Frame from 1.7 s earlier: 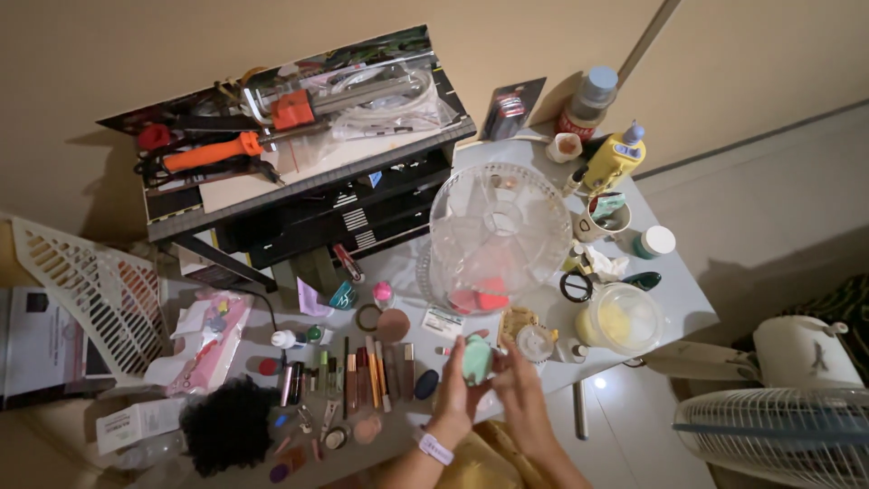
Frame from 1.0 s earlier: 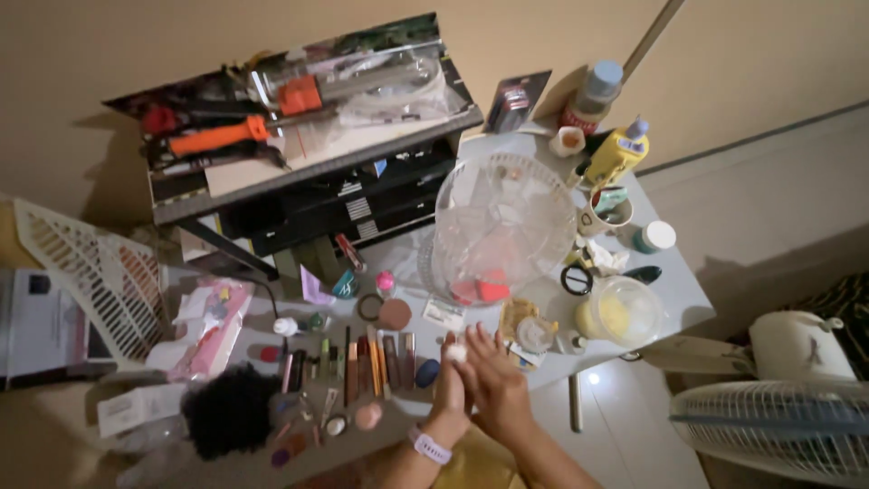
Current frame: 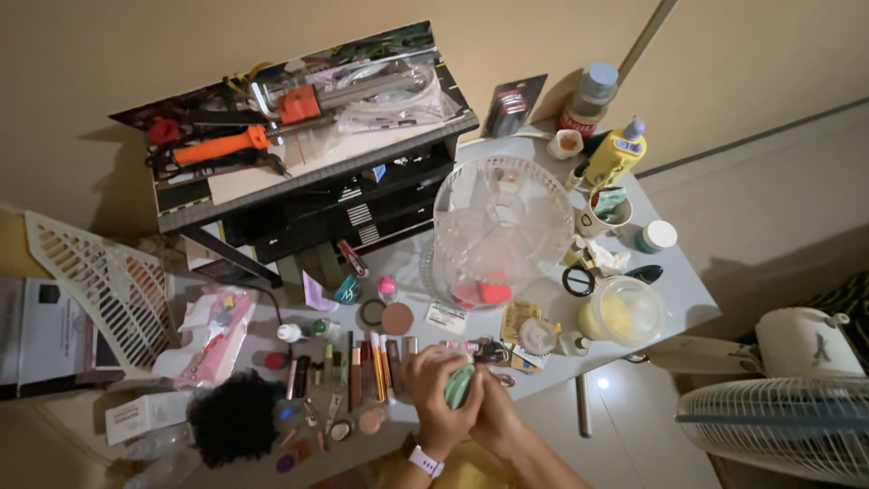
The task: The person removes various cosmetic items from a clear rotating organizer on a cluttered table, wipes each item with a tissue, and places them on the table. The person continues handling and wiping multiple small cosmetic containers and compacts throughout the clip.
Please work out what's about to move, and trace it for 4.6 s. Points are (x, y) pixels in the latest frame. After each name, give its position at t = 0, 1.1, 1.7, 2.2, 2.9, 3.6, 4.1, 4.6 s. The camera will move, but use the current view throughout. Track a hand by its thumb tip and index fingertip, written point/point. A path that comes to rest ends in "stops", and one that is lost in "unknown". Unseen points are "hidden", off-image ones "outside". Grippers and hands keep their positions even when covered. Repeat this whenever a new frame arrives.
mint green round compact: (459, 386) (445, 321) (446, 314) stops
red square case: (494, 289) (494, 289) (506, 302) (471, 344) (478, 339) (461, 376) (470, 371) (463, 339)
white wiping tissue: hidden hidden hidden hidden hidden (471, 360) (502, 332) (489, 337)
left hand: (480, 372)/(467, 360) (439, 321)/(435, 304) (478, 321)/(479, 322) (431, 324)/(477, 309) (430, 332)/(460, 321) (453, 345)/(468, 336) (448, 356)/(462, 296) (430, 320)/(463, 315)
right hand: (465, 369)/(454, 368) (480, 308)/(504, 308) (494, 322)/(516, 307) (536, 356)/(530, 319) (459, 348)/(461, 307) (491, 370)/(459, 343) (504, 334)/(488, 330) (447, 378)/(443, 348)

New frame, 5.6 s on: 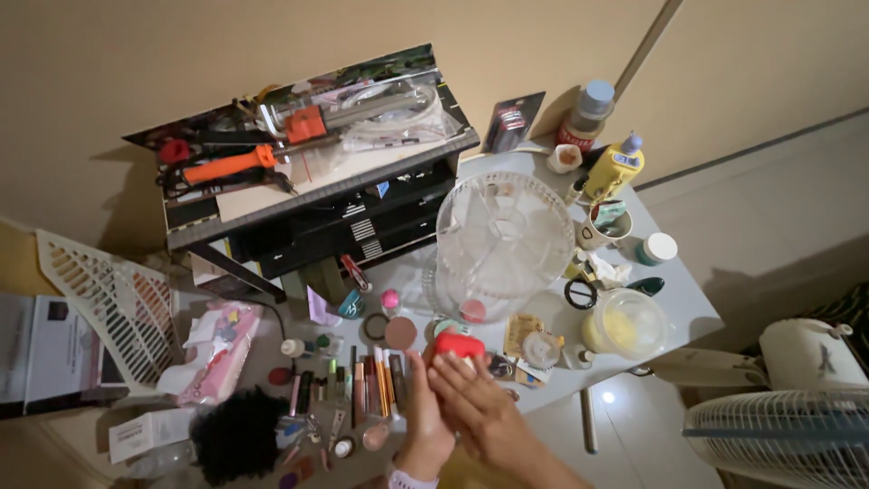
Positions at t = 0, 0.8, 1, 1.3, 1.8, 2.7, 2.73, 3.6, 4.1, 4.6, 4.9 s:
red square case: (459, 349) (413, 354) (435, 349) (436, 338) (429, 357) stops
small pink round container: (472, 310) (472, 310) (472, 310) (472, 310) hidden hidden hidden hidden (436, 370) (442, 335) hidden
white wiping tissue: (467, 363) hidden hidden hidden (525, 311) hidden hidden (430, 372) (461, 376) (503, 324) (507, 315)
left hand: (412, 352)/(460, 335) (394, 350)/(414, 343) (425, 335)/(431, 335) (431, 346)/(422, 323) (467, 346)/(432, 317) (444, 356)/(484, 354) (442, 353)/(480, 352) (402, 372)/(433, 347) (445, 362)/(448, 352) (438, 338)/(436, 322) (433, 339)/(432, 324)
right hand: (449, 406)/(436, 367) (496, 379)/(486, 359) (498, 338)/(495, 330) (463, 317)/(489, 304) (498, 312)/(503, 315) (472, 411)/(448, 376) (473, 416)/(447, 382) (437, 396)/(437, 358) (451, 379)/(450, 383) (482, 327)/(504, 311) (497, 310)/(506, 307)

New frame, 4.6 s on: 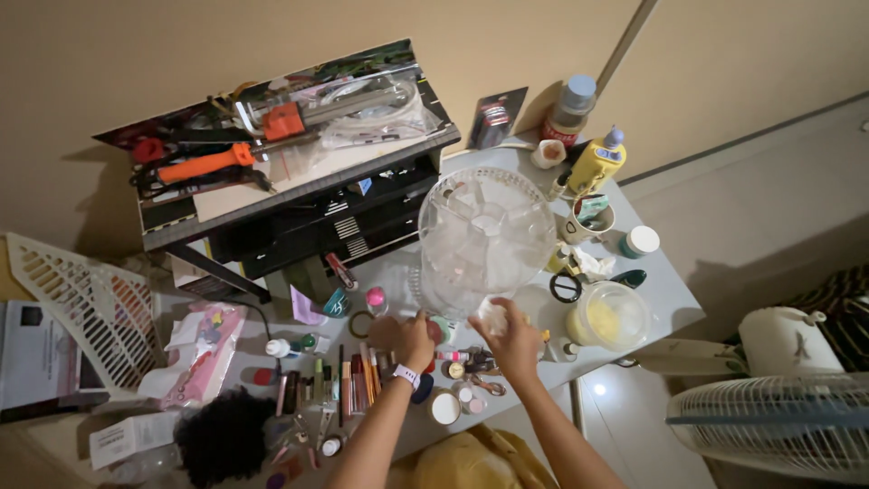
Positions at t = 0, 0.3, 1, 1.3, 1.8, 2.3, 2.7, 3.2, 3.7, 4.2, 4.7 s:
left hand: (428, 333)/(426, 317) (423, 334)/(422, 319) (436, 332)/(431, 328) (442, 304)/(435, 267) (426, 292)/(447, 261) (430, 298)/(454, 270) (430, 298)/(457, 270) (459, 276)/(451, 251) (513, 299)/(499, 274) (493, 306)/(491, 291) (493, 296)/(500, 278)
right hand: (471, 319)/(493, 304) (486, 303)/(495, 301) (529, 299)/(538, 278) (519, 303)/(527, 279) (542, 305)/(551, 281) (553, 315)/(548, 300) (571, 311)/(557, 291) (587, 264)/(575, 259) (576, 279)/(562, 272) (543, 285)/(516, 268) (533, 287)/(520, 286)

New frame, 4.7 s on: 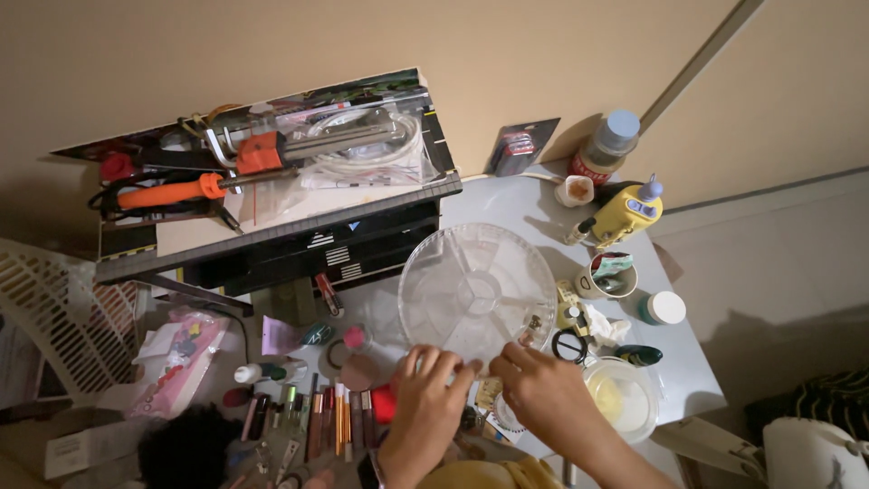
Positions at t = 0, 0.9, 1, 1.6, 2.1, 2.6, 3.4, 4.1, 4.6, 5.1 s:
left hand: (467, 380)/(477, 362) (482, 390)/(479, 375) (488, 389)/(481, 379) (412, 366)/(422, 347) (441, 391)/(459, 385) (449, 379)/(464, 381) (421, 391)/(447, 377) (431, 399)/(456, 389) (436, 385)/(466, 370) (438, 386)/(469, 373)
right hand: (513, 376)/(499, 374) (495, 379)/(501, 380) (488, 379)/(500, 378) (490, 385)/(471, 358) (481, 379)/(475, 370) (458, 381)/(464, 375) (475, 351)/(484, 367) (464, 383)/(460, 378) (494, 368)/(505, 348) (494, 356)/(511, 356)

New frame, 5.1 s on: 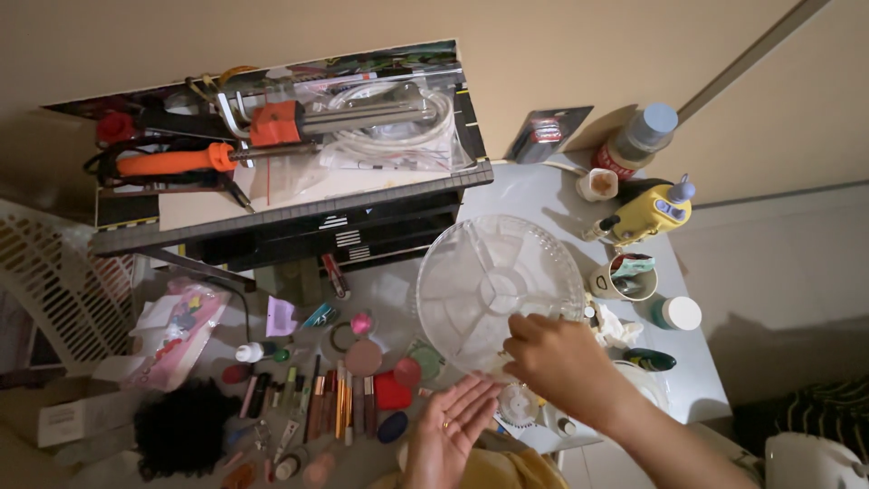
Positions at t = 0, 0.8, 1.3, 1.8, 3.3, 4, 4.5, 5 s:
small metal ring: (445, 424) (450, 426) (467, 434) hidden hidden hidden hidden hidden
small dark metal trinket: (568, 326) (568, 326) (568, 326) (568, 326) (563, 348) (567, 356) (570, 345) hidden
left hand: (450, 389)/(481, 376) (454, 388)/(487, 376) (468, 393)/(476, 400) (472, 394)/(451, 438) (492, 381)/(512, 367) (484, 377)/(506, 370) (478, 377)/(498, 372) (472, 382)/(496, 375)
right hand: (511, 363)/(529, 365) (529, 347)/(528, 353) (480, 449)/(466, 432) (582, 318)/(571, 315) (578, 363)/(559, 337) (564, 362)/(557, 346) (577, 344)/(566, 333) (559, 356)/(556, 353)

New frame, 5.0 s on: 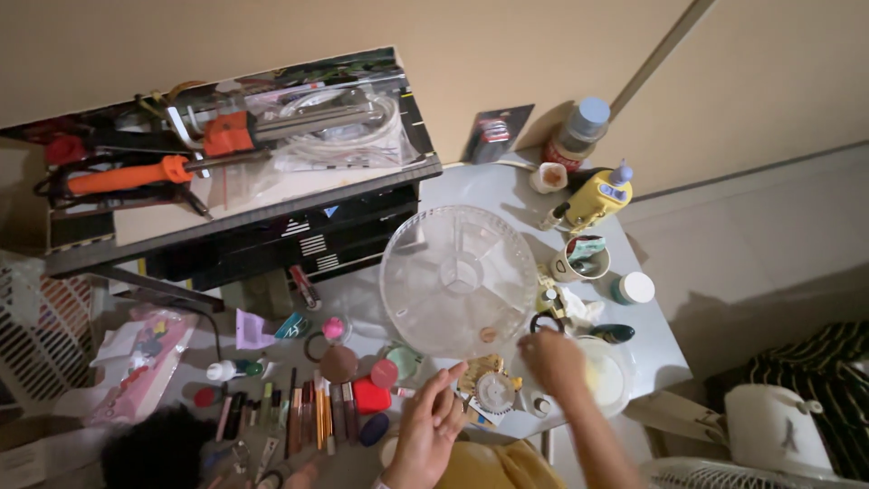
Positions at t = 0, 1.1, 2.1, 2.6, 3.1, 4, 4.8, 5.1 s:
left hand: (444, 373)/(467, 364) (448, 369)/(463, 358) (431, 375)/(454, 366) (409, 366)/(430, 354) (402, 358)/(411, 339) (400, 354)/(407, 333) (395, 350)/(403, 344) (395, 353)/(405, 344)
right hand: (528, 344)/(526, 342) (515, 354)/(494, 330) (523, 336)/(522, 337) (536, 324)/(536, 318) (548, 318)/(518, 298) (546, 321)/(518, 311) (574, 340)/(554, 330) (517, 346)/(517, 345)

